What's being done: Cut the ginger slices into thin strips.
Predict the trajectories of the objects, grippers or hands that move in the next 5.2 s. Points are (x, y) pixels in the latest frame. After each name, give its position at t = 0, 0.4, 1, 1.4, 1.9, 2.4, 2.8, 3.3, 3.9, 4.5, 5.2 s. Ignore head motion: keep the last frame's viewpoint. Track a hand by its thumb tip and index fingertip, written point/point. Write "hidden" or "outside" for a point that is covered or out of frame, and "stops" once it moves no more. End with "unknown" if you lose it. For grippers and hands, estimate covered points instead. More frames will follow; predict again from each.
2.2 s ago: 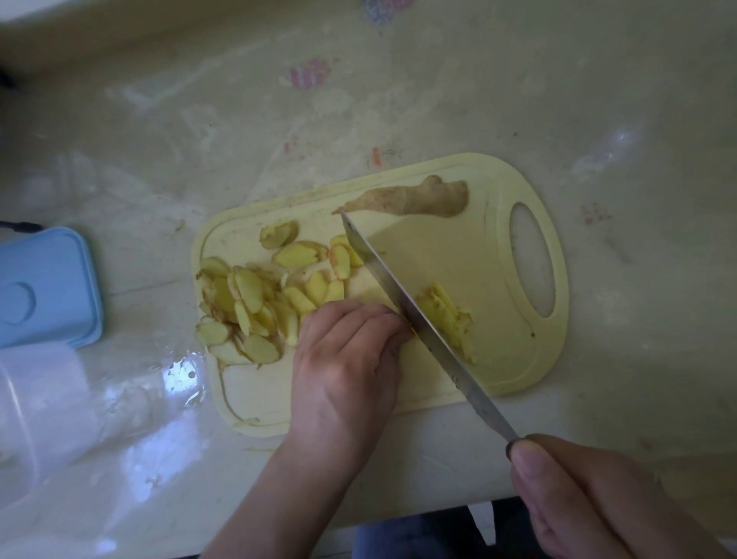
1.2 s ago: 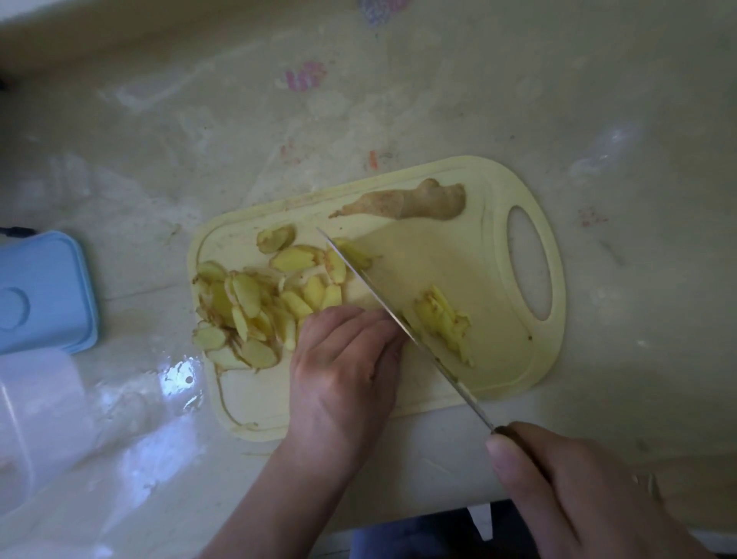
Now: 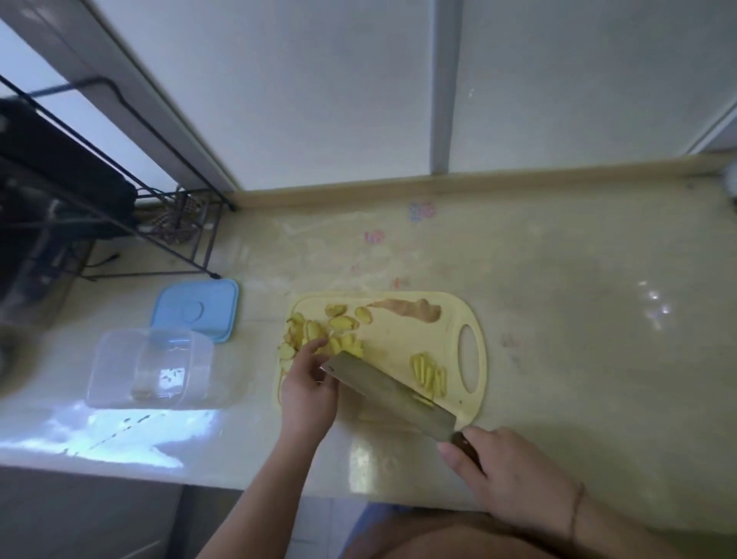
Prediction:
steel cleaver with wooden handle: (409, 407) (408, 413) (431, 429) (458, 443) (547, 415) (533, 351) (441, 348) (401, 396) (412, 380) stops
pile of thin ginger strips: (428, 373) (428, 373) (428, 373) (428, 375) (430, 364) (426, 355) (423, 348) stops
left hand: (333, 366)/(331, 338) (334, 375)/(336, 343) (431, 403)/(425, 394) (422, 362)/(401, 351) (435, 373)/(420, 349) (434, 358)/(434, 326) (352, 338)/(360, 319) (367, 357)/(365, 346) (373, 364)/(362, 363) (350, 334)/(352, 333) (370, 334)/(363, 321)
right hand: (462, 466)/(471, 463) (445, 454)/(482, 465) (434, 465)/(458, 434) (496, 479)/(545, 477) (656, 476)/(590, 410) (574, 389)/(603, 419) (445, 392)/(477, 435) (413, 442)/(430, 492) (419, 431)/(435, 475) (419, 434)/(433, 478) (419, 427)/(431, 474)

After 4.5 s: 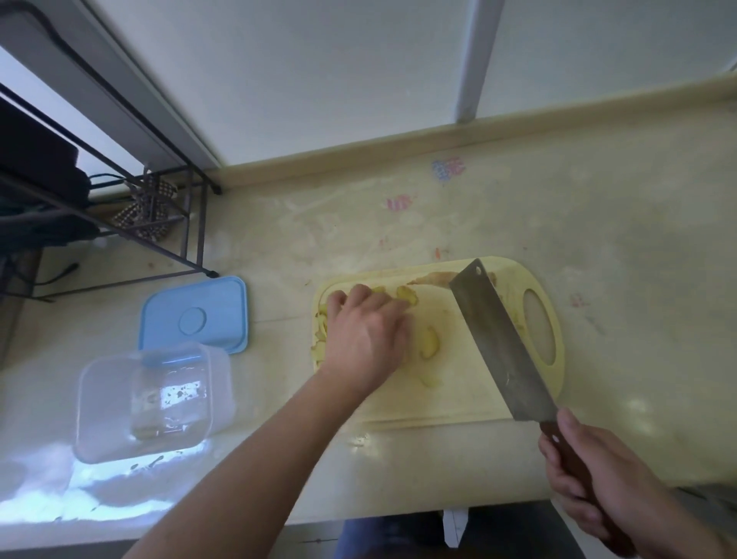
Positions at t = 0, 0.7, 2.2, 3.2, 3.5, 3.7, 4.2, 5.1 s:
steel cleaver with wooden handle: (512, 365) (512, 360) (500, 375) stops
left hand: (401, 320)/(400, 319) (429, 316)/(418, 302) (385, 281)/(395, 260) (399, 373)/(402, 345) (422, 342)/(427, 329) (430, 327)/(430, 311) (433, 386)/(424, 376) (398, 359)/(396, 352)
right hand: (567, 432)/(555, 474) (562, 422)/(548, 469) (525, 409)/(531, 489) (535, 441)/(528, 483) (539, 444)/(536, 489) (538, 415)/(532, 488) (544, 442)/(539, 493) (527, 423)/(534, 491)

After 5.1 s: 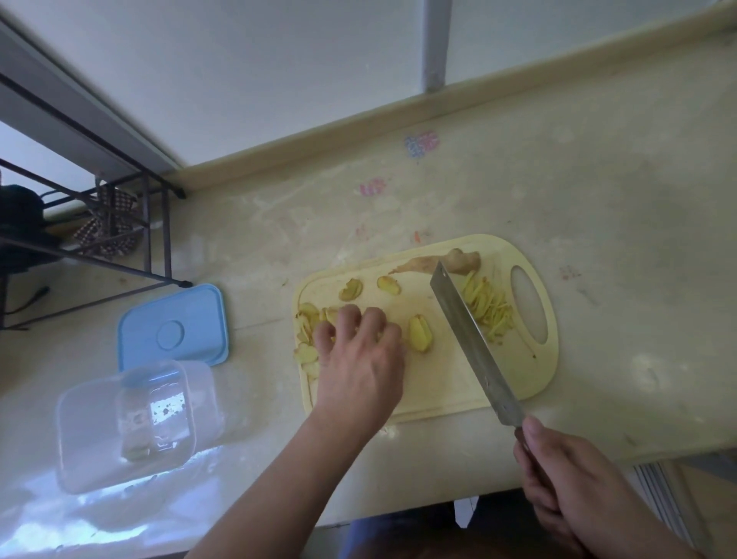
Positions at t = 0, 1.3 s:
left hand: (385, 353)/(382, 347) (424, 347)/(424, 334)
right hand: (517, 414)/(532, 481) (494, 429)/(514, 498)

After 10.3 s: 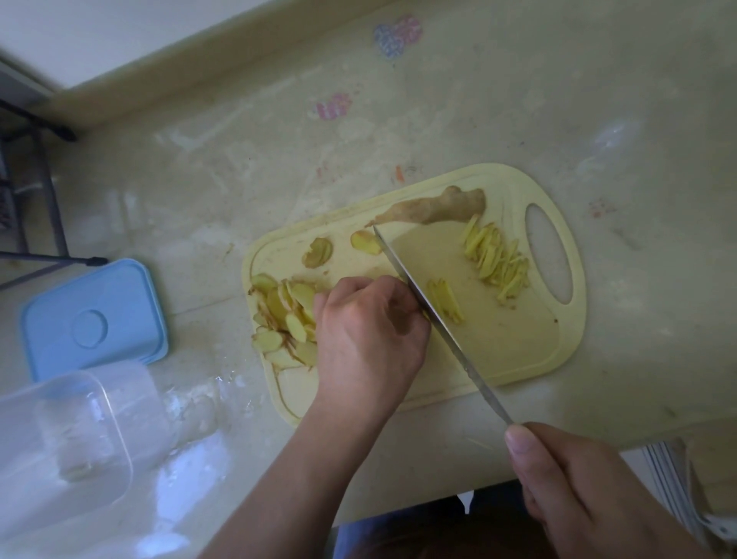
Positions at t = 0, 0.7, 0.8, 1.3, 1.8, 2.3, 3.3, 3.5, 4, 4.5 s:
steel cleaver with wooden handle: hidden (492, 314) (511, 296) (550, 282) (590, 309) (596, 311) (610, 315) (576, 325) (519, 330) (517, 337)
small stack of ginger slices: (439, 301) hidden hidden hidden (552, 275) (533, 272) hidden hidden hidden hidden
left hand: (414, 317)/(410, 313) (426, 328)/(434, 315) (438, 338)/(447, 312) (445, 339)/(450, 306) (439, 392)/(473, 377) (564, 315)/(512, 288) (347, 282)/(335, 257) (388, 333)/(369, 303) (349, 333)/(336, 273) (333, 305)/(341, 264)

